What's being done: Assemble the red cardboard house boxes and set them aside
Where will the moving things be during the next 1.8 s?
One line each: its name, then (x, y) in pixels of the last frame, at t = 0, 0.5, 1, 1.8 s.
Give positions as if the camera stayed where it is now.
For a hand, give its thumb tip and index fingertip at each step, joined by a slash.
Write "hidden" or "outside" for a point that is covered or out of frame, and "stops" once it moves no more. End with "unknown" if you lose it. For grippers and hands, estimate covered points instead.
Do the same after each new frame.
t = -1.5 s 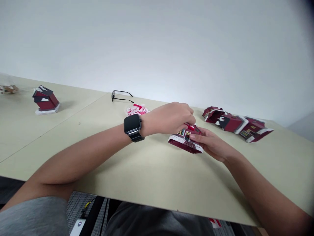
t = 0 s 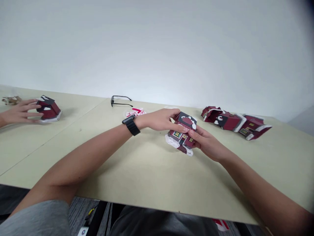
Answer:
red cardboard house box: (183, 133) (180, 133) (171, 140) (166, 148)
red and white striped awning piece: (184, 128) (180, 132) (170, 138) (162, 144)
left hand: (190, 131)/(181, 125) (184, 137)/(179, 125) (166, 139)/(172, 130) (181, 142)/(168, 141)
right hand: (187, 130)/(180, 126) (183, 135)/(180, 125) (176, 143)/(173, 131) (181, 130)/(173, 135)

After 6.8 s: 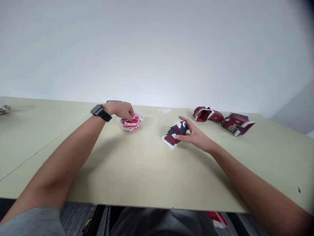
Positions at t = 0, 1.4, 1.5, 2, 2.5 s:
red cardboard house box: (175, 134) (188, 133) stops
right hand: (176, 136)/(179, 116) (197, 129)/(178, 124) (197, 128)/(178, 124) (198, 127)/(180, 126) (196, 122)/(180, 125)

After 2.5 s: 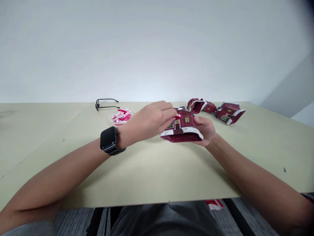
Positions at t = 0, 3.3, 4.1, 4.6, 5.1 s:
red cardboard house box: (182, 126) (22, 125) hidden hidden hidden
red cardboard house box: (230, 114) (221, 115) (178, 116) (177, 110) (177, 110)
red and white striped awning piece: hidden hidden (141, 101) (165, 106) hidden
left hand: (174, 118)/(172, 122) (119, 118)/(118, 115) (142, 107)/(142, 106) (170, 108)/(164, 111) unknown
right hand: (188, 117)/(173, 120) (216, 115)/(226, 110) (176, 115)/(181, 117) (175, 112)/(186, 113) (175, 114)/(186, 113)

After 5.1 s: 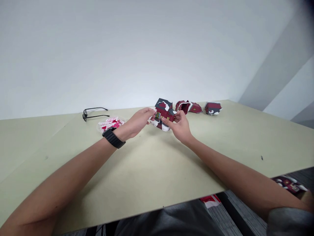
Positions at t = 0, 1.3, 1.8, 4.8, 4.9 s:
red cardboard house box: (163, 115) (161, 116) (159, 122) (5, 142) (5, 142)
red cardboard house box: (183, 107) (183, 107) (183, 107) (171, 118) (169, 120)
right hand: (162, 118)/(173, 116) (160, 122)/(173, 117) (159, 123)/(162, 118) (169, 118)/(171, 109) (172, 122)/(169, 111)

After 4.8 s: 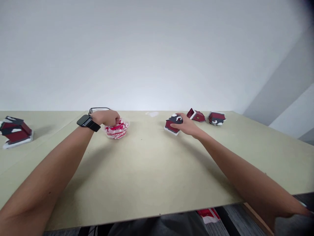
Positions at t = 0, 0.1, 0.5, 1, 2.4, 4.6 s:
red cardboard house box: (174, 125) (172, 126) (170, 127) (168, 127) (166, 129) (162, 138)
red and white striped awning piece: hidden hidden (124, 114) (159, 129) (160, 128) (154, 129)
left hand: (117, 125)/(114, 123) (116, 125)/(114, 123) (125, 119)/(124, 116) (163, 124)/(160, 126) (163, 128)/(159, 128) (156, 124)/(154, 128)
right hand: (172, 124)/(174, 115) (175, 128)/(173, 117) (174, 124)/(181, 113) (165, 138)/(169, 117) (163, 142)/(167, 116) (172, 130)/(175, 112)

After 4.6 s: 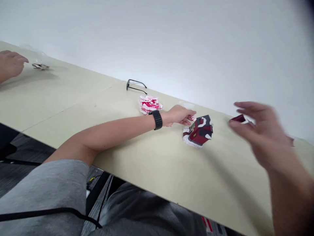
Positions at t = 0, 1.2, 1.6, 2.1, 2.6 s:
red and white striped awning piece: (193, 119) (195, 127) (195, 127) (197, 127) (197, 128)
left hand: (198, 113)/(193, 118) (203, 125)/(195, 126) (205, 127)/(196, 126) (207, 128)/(196, 128) (204, 127)/(196, 127)
right hand: (221, 127)/(234, 107) (201, 140)/(206, 119) (201, 141)/(206, 118) (200, 139)/(205, 117) (197, 140)/(206, 116)

